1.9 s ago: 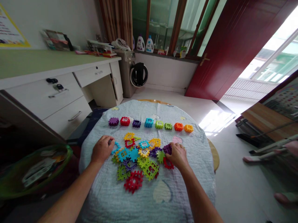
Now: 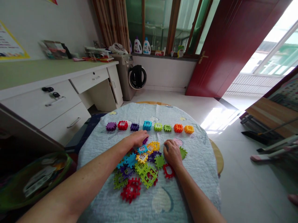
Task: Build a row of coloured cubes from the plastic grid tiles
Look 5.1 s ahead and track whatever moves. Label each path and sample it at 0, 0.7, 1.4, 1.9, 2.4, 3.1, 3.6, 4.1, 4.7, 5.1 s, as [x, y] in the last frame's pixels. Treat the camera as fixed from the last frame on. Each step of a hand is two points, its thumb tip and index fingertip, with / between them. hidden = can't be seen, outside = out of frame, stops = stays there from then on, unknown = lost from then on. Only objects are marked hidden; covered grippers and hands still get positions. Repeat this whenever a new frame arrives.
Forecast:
purple grid tiles: [145, 140] [111, 125] [113, 125] [113, 125] [112, 125] stops
blue window grid tile: [130, 160] [130, 160] [130, 160] [130, 160] [130, 160] [130, 160] [130, 160] [130, 160] [118, 159] [109, 148]
left hand: [141, 145]/[146, 141] [108, 131]/[112, 124] [109, 129]/[115, 123] [108, 129]/[115, 124] [108, 131]/[114, 118] [126, 147]/[130, 140] [109, 149]/[112, 142] [108, 160]/[116, 150] [117, 162]/[121, 148] [107, 155]/[110, 145]

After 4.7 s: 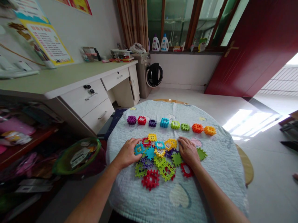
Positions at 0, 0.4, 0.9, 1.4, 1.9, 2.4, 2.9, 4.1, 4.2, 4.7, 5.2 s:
blue open frame tile: [133, 145] [133, 145] [133, 145] [133, 145] [134, 145] [134, 145] [157, 134] [162, 136] [161, 136] [163, 120] [163, 120]
blue window grid tile: [139, 149] [131, 139] [134, 137] [133, 144] [134, 144] [134, 144] [157, 133] [162, 134] [161, 134] [164, 118] [163, 119]
left hand: [138, 152]/[141, 140] [129, 145]/[132, 137] [132, 143]/[139, 133] [150, 149]/[158, 138] [132, 148]/[137, 138] [131, 149]/[136, 141] [156, 139]/[159, 129] [138, 136]/[138, 134] stops
right hand: [180, 145]/[177, 140] [180, 145]/[177, 140] [180, 145]/[177, 140] [180, 145]/[177, 140] [180, 145]/[177, 140] [180, 145]/[177, 140] [180, 145]/[177, 140] [164, 139]/[160, 133] [164, 139]/[160, 133] [165, 122]/[164, 115] [164, 124]/[163, 115]

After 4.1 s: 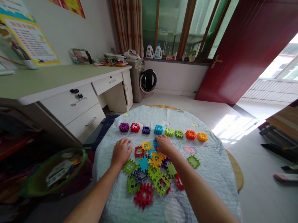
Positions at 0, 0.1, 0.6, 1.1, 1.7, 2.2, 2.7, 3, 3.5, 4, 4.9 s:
blue open frame tile: [156, 144] [156, 144] [158, 127] stops
blue window grid tile: [156, 142] [156, 142] [158, 126] stops
blue tile with white centre: [153, 153] [153, 153] [153, 153] [153, 153] [153, 153] [153, 153] [153, 153] [151, 153] [160, 149] [159, 152] [179, 152]
right hand: [158, 147]/[154, 141] [158, 148]/[155, 141] [159, 129]/[158, 122] [158, 132]/[158, 122] [169, 158]/[167, 152] [169, 158]/[167, 158] [156, 158]/[156, 151] [152, 158]/[151, 149] [166, 151]/[163, 151] [163, 158]/[159, 150] [178, 156]/[179, 148]

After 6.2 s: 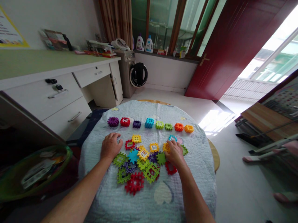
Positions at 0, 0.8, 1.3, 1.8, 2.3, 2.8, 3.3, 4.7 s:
yellow grid tiles: [166, 147] [166, 147] [166, 147] [167, 147] [166, 147] [187, 130] [189, 127] [190, 127]

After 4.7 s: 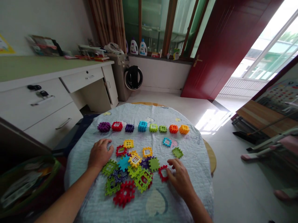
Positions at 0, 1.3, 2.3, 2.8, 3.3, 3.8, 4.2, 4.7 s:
green open frame tile: [177, 152] hidden [175, 149] [167, 155] [166, 155] [162, 128] stops
solid green tile: [154, 164] [154, 164] [154, 164] [166, 156] [166, 157] [162, 129] stops
right hand: [167, 170]/[165, 166] [173, 154]/[172, 150] [174, 155]/[172, 143] [168, 161]/[164, 150] [168, 161]/[165, 153] [165, 132]/[164, 126] [165, 132]/[162, 126] [162, 133]/[161, 124]

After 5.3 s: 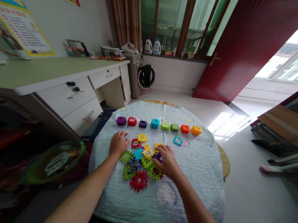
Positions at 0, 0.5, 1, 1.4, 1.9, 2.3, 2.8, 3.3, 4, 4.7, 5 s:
yellow tile with white centre: [148, 152] [155, 152] [169, 148] hidden hidden hidden [170, 150] [169, 149] [194, 133] [196, 129] [196, 130]
yellow frame tile with white centre: [158, 146] [158, 146] [158, 146] [158, 147] [159, 143] [159, 144] [173, 143] [169, 147] [195, 132] [196, 128] [196, 128]
right hand: [154, 159]/[154, 150] [159, 158]/[153, 148] [172, 153]/[167, 145] [160, 151]/[157, 148] [162, 138]/[161, 142] [158, 146]/[160, 141] [171, 146]/[171, 138] [169, 153]/[169, 147] [195, 138]/[191, 131] [200, 132]/[195, 125] [200, 131]/[195, 125]

